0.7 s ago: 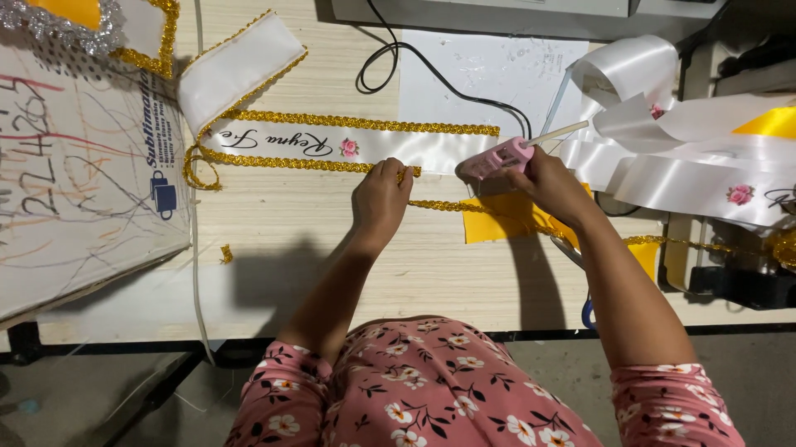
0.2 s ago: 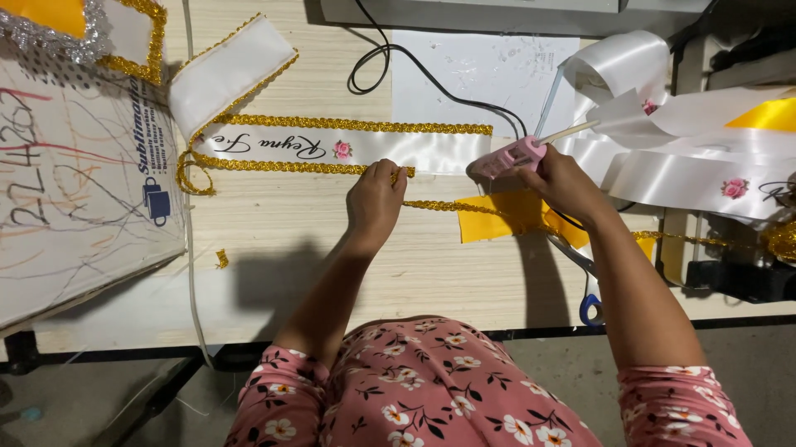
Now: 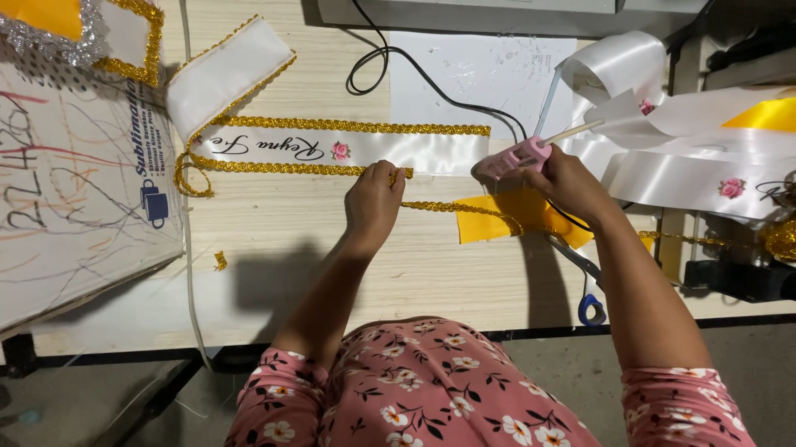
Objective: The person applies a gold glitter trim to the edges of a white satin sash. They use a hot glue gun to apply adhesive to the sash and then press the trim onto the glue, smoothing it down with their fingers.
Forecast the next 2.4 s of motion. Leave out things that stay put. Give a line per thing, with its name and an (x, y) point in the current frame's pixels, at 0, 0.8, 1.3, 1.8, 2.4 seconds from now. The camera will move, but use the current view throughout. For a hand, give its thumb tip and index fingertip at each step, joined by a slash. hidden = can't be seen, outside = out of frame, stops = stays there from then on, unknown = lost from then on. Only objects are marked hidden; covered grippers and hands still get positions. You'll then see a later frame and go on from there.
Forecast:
right hand: (524, 172)/(535, 163) (533, 173)/(541, 160) (520, 171)/(532, 159) (523, 172)/(535, 160) (541, 173)/(551, 165)

